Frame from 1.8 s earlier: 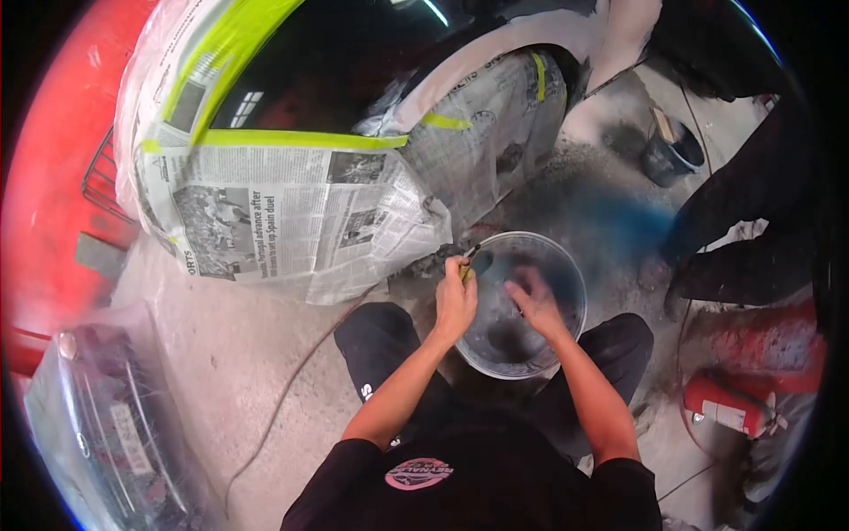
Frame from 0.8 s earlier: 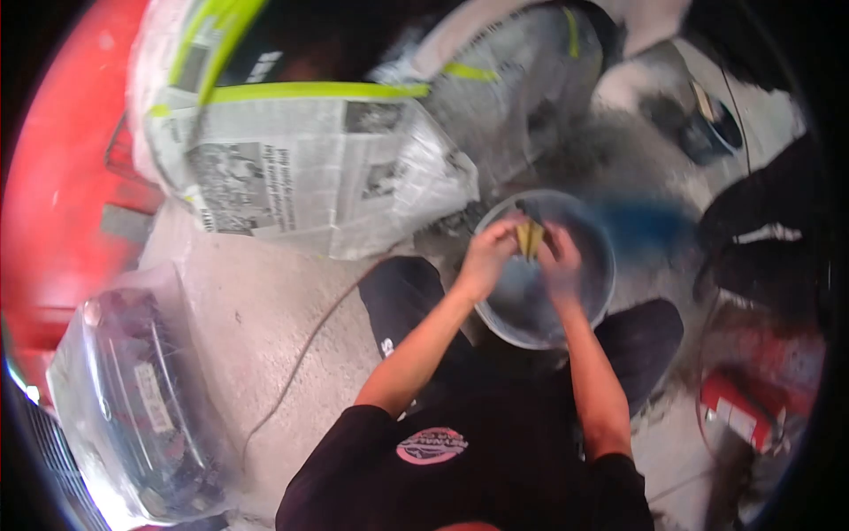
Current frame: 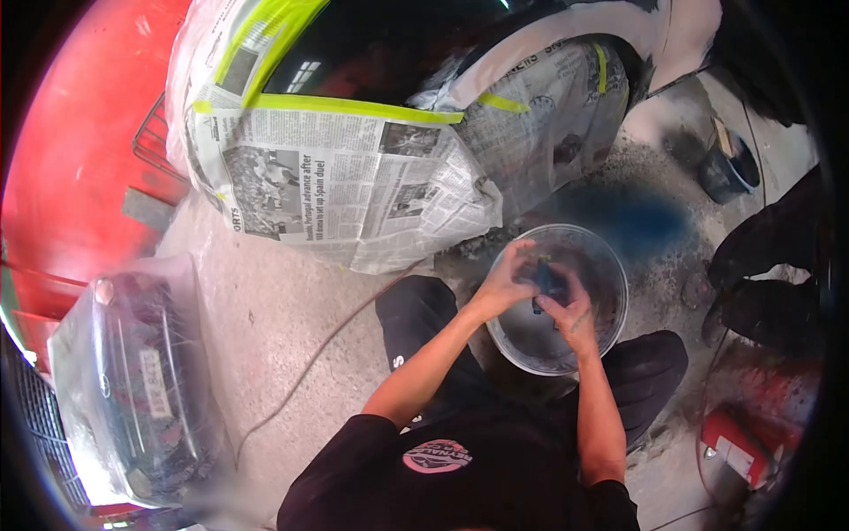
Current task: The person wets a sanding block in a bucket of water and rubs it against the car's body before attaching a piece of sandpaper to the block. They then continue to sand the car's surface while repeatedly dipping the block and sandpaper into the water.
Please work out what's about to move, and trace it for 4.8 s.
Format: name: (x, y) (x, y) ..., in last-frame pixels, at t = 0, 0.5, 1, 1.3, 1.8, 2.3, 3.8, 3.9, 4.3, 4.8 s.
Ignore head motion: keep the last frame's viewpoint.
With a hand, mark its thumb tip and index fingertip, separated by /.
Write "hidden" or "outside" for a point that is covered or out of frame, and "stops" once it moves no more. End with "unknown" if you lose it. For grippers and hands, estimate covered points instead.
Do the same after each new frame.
teal sanding block: (545, 283) (554, 234) (540, 38) (532, 33) (530, 36) (460, 100) (443, 105) (461, 108) (457, 108) (452, 107)
yellow-backed sandpaper: (537, 272) (562, 222) (553, 38) (549, 29) (544, 36) (472, 92) (455, 97) (475, 100) (472, 99) (465, 97)
left hand: (536, 290)/(533, 242) (518, 260)/(513, 223) (512, 261)/(507, 234) stops
right hand: (539, 301)/(549, 267) (552, 246)/(567, 218) (520, 64)/(535, 40) (510, 74)/(512, 48) (510, 73)/(512, 47) (469, 112)/(461, 95) (459, 124)/(443, 109) (463, 124)/(450, 109) stops

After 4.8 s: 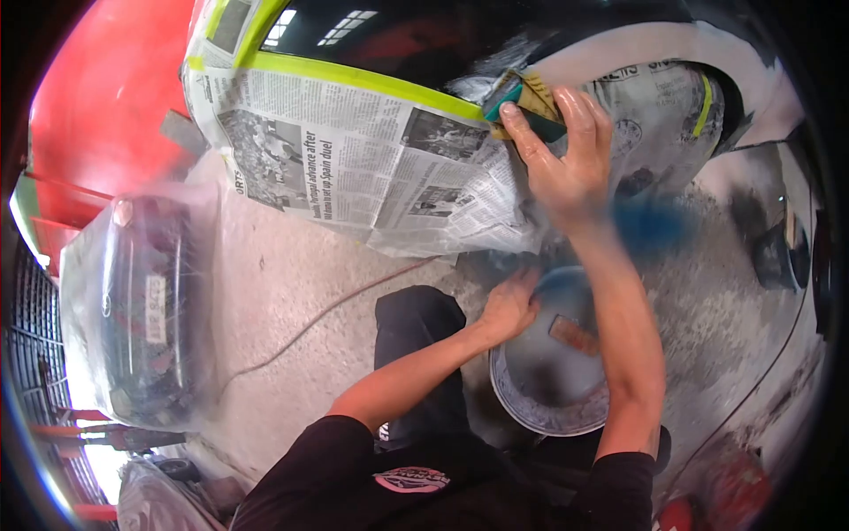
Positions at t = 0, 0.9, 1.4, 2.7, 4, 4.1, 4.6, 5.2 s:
teal sanding block: (511, 106) (535, 114) (502, 101) (640, 47) (730, 60) (705, 60) (696, 71) (685, 83)
yellow-backed sandpaper: (533, 97) (559, 108) (525, 92) (663, 51) (744, 62) (722, 65) (706, 70) (685, 78)
right hand: (521, 133)/(509, 112) (531, 131)/(519, 111) (522, 131)/(500, 107) (609, 88)/(626, 61) (704, 57)/(726, 53) (681, 68)/(707, 59) (555, 373)/(560, 363) (688, 87)/(688, 90)

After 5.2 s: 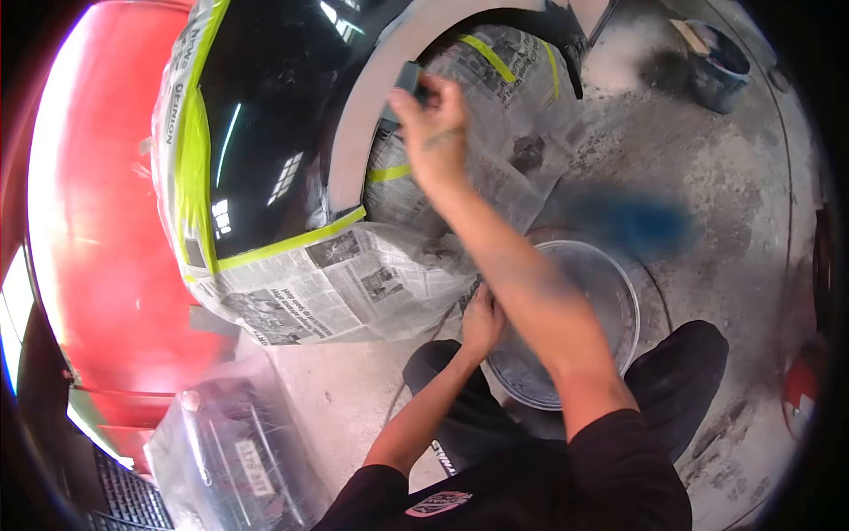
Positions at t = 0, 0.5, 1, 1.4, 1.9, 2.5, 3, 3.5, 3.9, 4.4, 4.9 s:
teal sanding block: (406, 92) (420, 65) (443, 38) (454, 27) (500, 11) (488, 12) (508, 8) (508, 13) (437, 44) (363, 185) (369, 185)
yellow-backed sandpaper: (402, 89) (416, 62) (439, 35) (451, 23) (500, 4) (489, 7) (507, 3) (508, 7) (434, 40) (359, 177) (367, 177)
right hand: (400, 98)/(421, 87) (417, 48)/(442, 49) (436, 25)/(464, 29) (454, 12)/(483, 19) outside/(516, 7) outside/(513, 8) outside/(524, 2) outside/(515, 7) (427, 36)/(451, 37) (353, 171)/(375, 153) (359, 172)/(375, 169)

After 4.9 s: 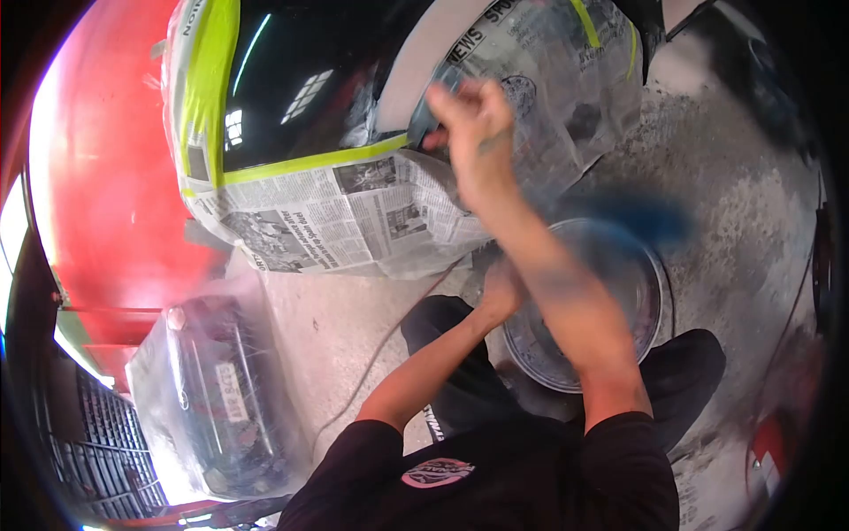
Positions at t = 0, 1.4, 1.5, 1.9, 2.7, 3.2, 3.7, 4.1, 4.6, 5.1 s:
teal sanding block: (432, 109) outside outside outside outside outside outside outside outside (390, 22)
yellow-backed sandpaper: (432, 100) outside outside outside outside outside outside outside outside (394, 4)
right hand: (427, 91)/(441, 93) outside outside outside outside outside outside outside outside (457, 6)/outside

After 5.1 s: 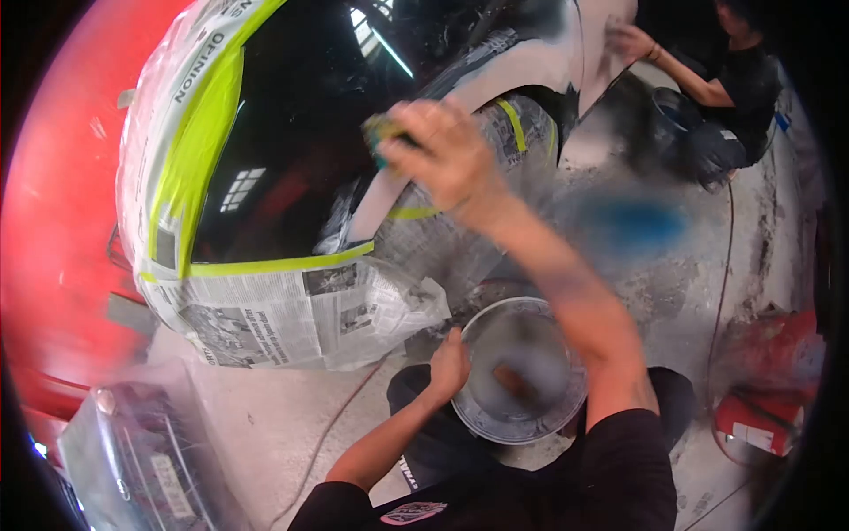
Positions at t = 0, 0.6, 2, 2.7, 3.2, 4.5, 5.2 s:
teal sanding block: (379, 146) (519, 41) (328, 221) (313, 248) (452, 77) (453, 83) (533, 41)
yellow-backed sandpaper: (385, 129) (531, 40) (331, 219) (318, 252) (463, 61) (460, 71) (545, 35)
right hand: (434, 137)/(415, 117) (520, 72)/(511, 45) (373, 227)/(349, 213) (350, 259)/(326, 252) (456, 118)/(436, 99) (492, 96)/(470, 75) (527, 68)/(527, 41)

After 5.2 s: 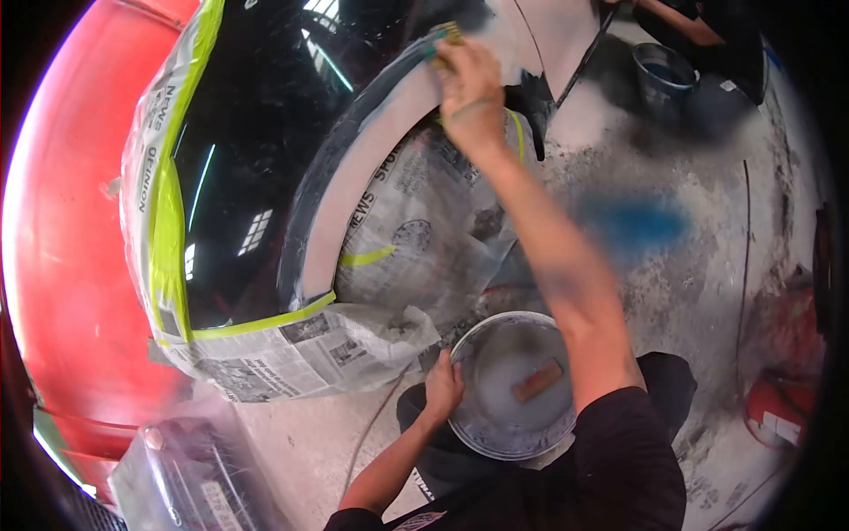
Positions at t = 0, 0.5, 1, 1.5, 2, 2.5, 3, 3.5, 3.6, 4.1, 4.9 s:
teal sanding block: (436, 48) (423, 53) (418, 87) (510, 74) (514, 75) (413, 100) (495, 72) (539, 85) (529, 81) (506, 82) (527, 91)
yellow-backed sandpaper: (448, 36) (435, 43) (433, 79) (520, 69) (515, 69) (429, 96) (503, 68) (541, 81) (530, 76) (509, 75) (529, 85)
right hand: (441, 79)/(426, 52) (449, 75)/(441, 49) (440, 108)/(442, 84) (492, 89)/(501, 73) (503, 82)/(516, 72) (423, 121)/(432, 97) (478, 86)/(495, 75) (526, 83)/(538, 84) (517, 84)/(531, 83) (502, 84)/(520, 80) (526, 90)/(534, 96)

